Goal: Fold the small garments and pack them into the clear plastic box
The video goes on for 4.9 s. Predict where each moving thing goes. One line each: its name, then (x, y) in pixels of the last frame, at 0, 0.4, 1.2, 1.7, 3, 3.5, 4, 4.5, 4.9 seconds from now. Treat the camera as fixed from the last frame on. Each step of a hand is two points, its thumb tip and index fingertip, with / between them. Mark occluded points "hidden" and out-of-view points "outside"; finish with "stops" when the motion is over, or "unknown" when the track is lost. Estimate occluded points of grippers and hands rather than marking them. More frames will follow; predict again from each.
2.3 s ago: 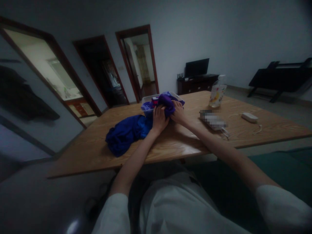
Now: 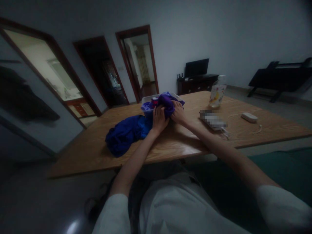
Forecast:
left hand: (168, 116)/(167, 108) (168, 116)/(166, 107) (167, 113)/(167, 108) (168, 114)/(166, 107) (173, 116)/(175, 108) (172, 113)/(171, 105) (165, 110)/(163, 103) (163, 115)/(166, 106) (163, 111)/(164, 108)

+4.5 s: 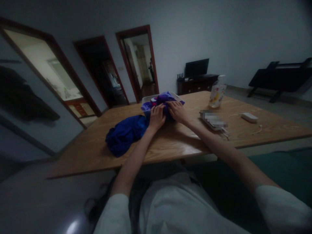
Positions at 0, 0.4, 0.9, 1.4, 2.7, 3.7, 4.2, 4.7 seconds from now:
right hand: (169, 108)/(166, 102) (174, 108)/(166, 102) (173, 114)/(165, 103) (170, 110)/(167, 103) (169, 110)/(167, 105) stops

